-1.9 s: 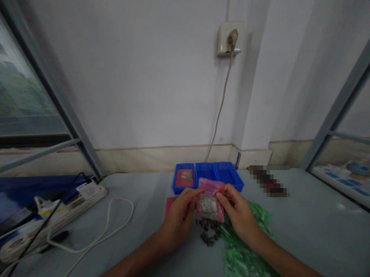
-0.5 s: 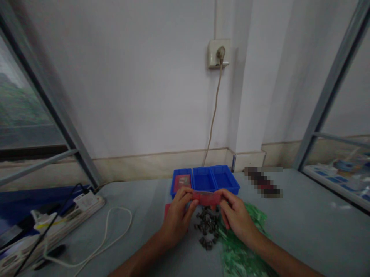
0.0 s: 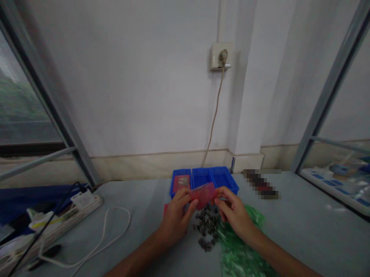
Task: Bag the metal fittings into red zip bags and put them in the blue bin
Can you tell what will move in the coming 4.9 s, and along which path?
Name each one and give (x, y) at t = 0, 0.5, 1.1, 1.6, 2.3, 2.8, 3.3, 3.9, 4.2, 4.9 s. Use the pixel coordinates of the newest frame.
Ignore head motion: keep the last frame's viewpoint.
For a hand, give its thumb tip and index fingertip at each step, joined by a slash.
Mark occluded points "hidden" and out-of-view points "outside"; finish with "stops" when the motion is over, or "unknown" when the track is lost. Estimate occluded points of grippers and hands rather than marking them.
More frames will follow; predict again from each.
red zip bag with metal fittings: (203, 195) (202, 196) (202, 198) (201, 198) (199, 200) (202, 204) (202, 202) (204, 205) (205, 205) (205, 194)
left hand: (198, 200)/(202, 203) (197, 203)/(200, 204) (195, 206)/(196, 205) (195, 207)/(196, 206) (192, 199)/(191, 206) (193, 199)/(191, 210) (192, 204)/(198, 204) (191, 206)/(198, 210) (191, 206)/(198, 208) (192, 210)/(201, 203)

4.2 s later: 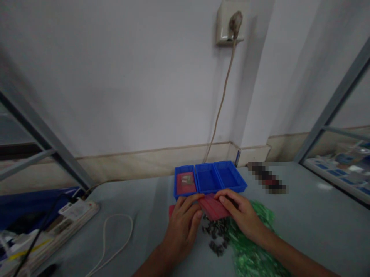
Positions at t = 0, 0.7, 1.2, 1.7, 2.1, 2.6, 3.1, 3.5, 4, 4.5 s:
red zip bag with metal fittings: (214, 207) (213, 195) (216, 203) (218, 209) (213, 201) (211, 199) (211, 215) (216, 218) (214, 204) (213, 204)
left hand: (200, 211)/(207, 211) (201, 214)/(211, 207) (205, 217)/(214, 214) (210, 220)/(217, 216) (204, 211)/(211, 207) (199, 216)/(210, 203) (206, 213)/(207, 206) (200, 215)/(211, 202) (205, 210)/(200, 219) (207, 211)/(200, 222)
right hand: (219, 197)/(214, 200) (224, 193)/(222, 205) (221, 196)/(221, 201) (222, 197)/(226, 205) (222, 199)/(223, 196) (223, 200)/(218, 198) (219, 207)/(219, 209) (221, 204)/(225, 204) (232, 197)/(221, 208) (223, 201)/(225, 210)

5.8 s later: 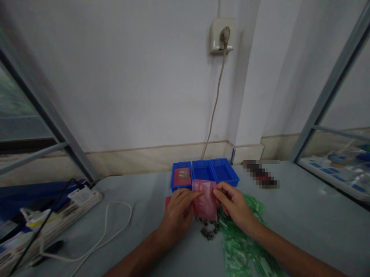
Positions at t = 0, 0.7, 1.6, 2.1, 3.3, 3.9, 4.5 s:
red zip bag with metal fittings: (205, 200) (177, 176) (181, 177) stops
red zip bag with metal fittings: (169, 204) (169, 204) (169, 204) (169, 204) (178, 217) (192, 214) (201, 195)
left hand: (190, 204)/(202, 193) (173, 175)/(165, 170) (178, 179)/(177, 176) (184, 185)/(185, 186) (184, 215)/(186, 216) (194, 195)/(195, 196) (190, 196)/(195, 187)
right hand: (213, 189)/(216, 198) (210, 193)/(212, 203) (211, 194)/(210, 199) (210, 195)/(210, 201) (210, 195)/(209, 200) (203, 219)/(202, 225) (214, 192)/(207, 198)

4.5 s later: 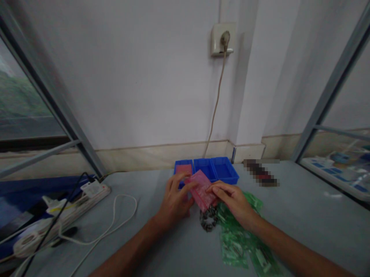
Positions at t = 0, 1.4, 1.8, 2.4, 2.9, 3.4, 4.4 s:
red zip bag with metal fittings: (201, 190) (207, 190) (200, 190) (201, 193) (210, 196) (206, 202) (184, 174)
left hand: (191, 192)/(196, 183) (194, 205)/(205, 189) (195, 194)/(199, 193) (189, 191)/(196, 202) (195, 214)/(210, 199) (195, 206)/(202, 197) (183, 183)/(187, 176)
right hand: (213, 188)/(207, 194) (214, 185)/(217, 196) (214, 187)/(209, 200) (211, 192)/(206, 192) (213, 186)/(213, 186) (207, 193)/(206, 186) (213, 186)/(210, 181)

